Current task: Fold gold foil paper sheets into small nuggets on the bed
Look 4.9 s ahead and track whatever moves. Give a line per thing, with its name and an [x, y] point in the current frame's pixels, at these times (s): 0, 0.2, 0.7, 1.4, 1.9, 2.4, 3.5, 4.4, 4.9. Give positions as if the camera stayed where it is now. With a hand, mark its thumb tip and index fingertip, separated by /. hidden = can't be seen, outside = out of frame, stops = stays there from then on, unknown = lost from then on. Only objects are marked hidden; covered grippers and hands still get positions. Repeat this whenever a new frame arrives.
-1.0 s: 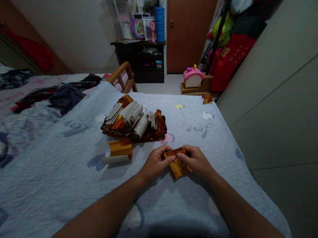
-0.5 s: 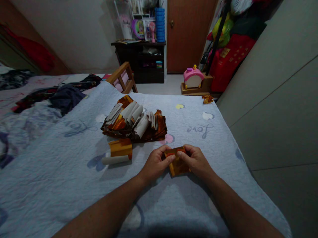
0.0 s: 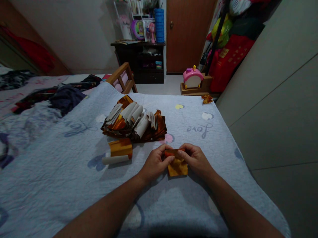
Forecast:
gold foil paper sheet with gray back: [177, 163] [178, 159] [172, 154] [174, 151] stops
left hand: [176, 158]/[174, 153] [177, 157]/[172, 144] [166, 150]/[169, 148] [176, 165]/[179, 164] [174, 169]/[177, 169] unknown
right hand: [178, 152]/[178, 155] [179, 148]/[180, 152] [181, 151]/[181, 151] [180, 151]/[179, 152] [176, 159]/[180, 152] [184, 150]/[183, 146] [184, 155]/[181, 157] [181, 155]/[178, 158] [182, 155]/[182, 161]

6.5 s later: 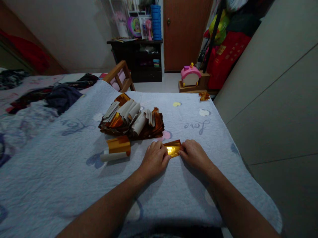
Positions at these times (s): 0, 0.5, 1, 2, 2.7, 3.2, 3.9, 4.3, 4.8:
left hand: [169, 154]/[166, 157] [168, 155]/[165, 157] [168, 155]/[170, 153] [173, 161]/[178, 158] [173, 161]/[178, 158] [173, 161]/[178, 158] [168, 156]/[169, 154] [167, 156]/[169, 157] [166, 156]/[172, 144]
right hand: [181, 150]/[181, 152] [181, 151]/[181, 153] [181, 151]/[182, 152] [186, 151]/[183, 151] [184, 149]/[183, 152] [181, 153]/[177, 156] [171, 154]/[173, 153] [179, 152]/[180, 146] [190, 149]/[185, 144]

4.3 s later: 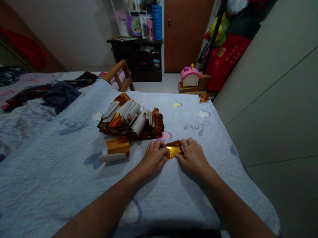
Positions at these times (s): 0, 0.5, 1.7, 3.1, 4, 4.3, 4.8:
gold foil paper sheet with gray back: [173, 150] [173, 149] [177, 143] [174, 152] [172, 150] [175, 147] [175, 150]
left hand: [166, 157]/[169, 158] [166, 157]/[172, 145] [171, 152]/[165, 133] [169, 146]/[166, 143] [170, 146]/[165, 141] [171, 147]/[167, 145] [169, 148]/[166, 146]
right hand: [178, 153]/[179, 147] [189, 150]/[185, 145] [175, 149]/[173, 143] [178, 148]/[180, 145] [178, 147]/[179, 146] [178, 147]/[180, 140] [177, 151]/[176, 144]

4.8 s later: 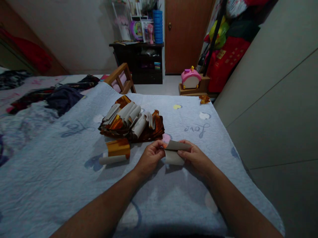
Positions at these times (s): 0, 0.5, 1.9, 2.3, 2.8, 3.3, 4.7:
gold foil paper sheet with gray back: [175, 152] [176, 153] [173, 152] [174, 155] [173, 156] [173, 149] [176, 164]
left hand: [170, 151]/[166, 148] [168, 152]/[168, 146] [164, 153]/[169, 154] [165, 157]/[168, 157] [164, 161]/[168, 158] [163, 155]/[169, 154] [175, 158]/[179, 150]
right hand: [177, 153]/[177, 146] [177, 153]/[181, 148] [183, 155]/[179, 155] [184, 156]/[177, 157] [184, 162]/[177, 158] [184, 155]/[178, 154] [178, 157]/[176, 159]

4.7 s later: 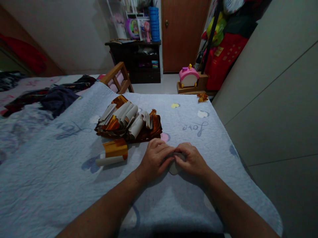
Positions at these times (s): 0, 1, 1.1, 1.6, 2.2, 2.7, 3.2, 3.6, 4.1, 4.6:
gold foil paper sheet with gray back: [174, 164] [171, 153] [172, 154] [172, 156] [172, 158] [173, 158] stops
left hand: [173, 158]/[177, 150] [166, 148]/[162, 148] [167, 148]/[164, 149] [167, 150]/[164, 155] [163, 152]/[162, 157] [166, 154]/[170, 156] [168, 157]/[172, 158] [167, 157]/[175, 157] [169, 159]/[176, 157] [171, 162]/[175, 161]
right hand: [176, 157]/[174, 158] [173, 152]/[172, 149] [174, 153]/[175, 150] [176, 150]/[181, 134] [178, 152]/[177, 135] [184, 150]/[183, 149] [190, 158]/[187, 154] [190, 164]/[186, 156] [181, 174]/[179, 160] [185, 174]/[177, 162]

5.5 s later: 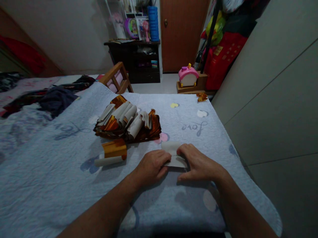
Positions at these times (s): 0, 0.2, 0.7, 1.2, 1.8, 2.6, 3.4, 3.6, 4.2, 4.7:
left hand: [165, 166]/[171, 164] [167, 164]/[171, 164] [167, 153]/[168, 156] [166, 158]/[169, 156] [166, 158]/[171, 157] [166, 159]/[173, 156] [165, 159]/[174, 156] [165, 159]/[174, 156] [168, 158]/[172, 156] [171, 164]/[172, 159]
right hand: [179, 177]/[179, 160] [179, 168]/[179, 160] [179, 152]/[179, 160] [181, 156]/[180, 157] [185, 149]/[185, 153] [185, 158]/[184, 151] [183, 159]/[181, 157] [182, 159]/[181, 157] [183, 159]/[182, 156] [188, 154]/[181, 153]

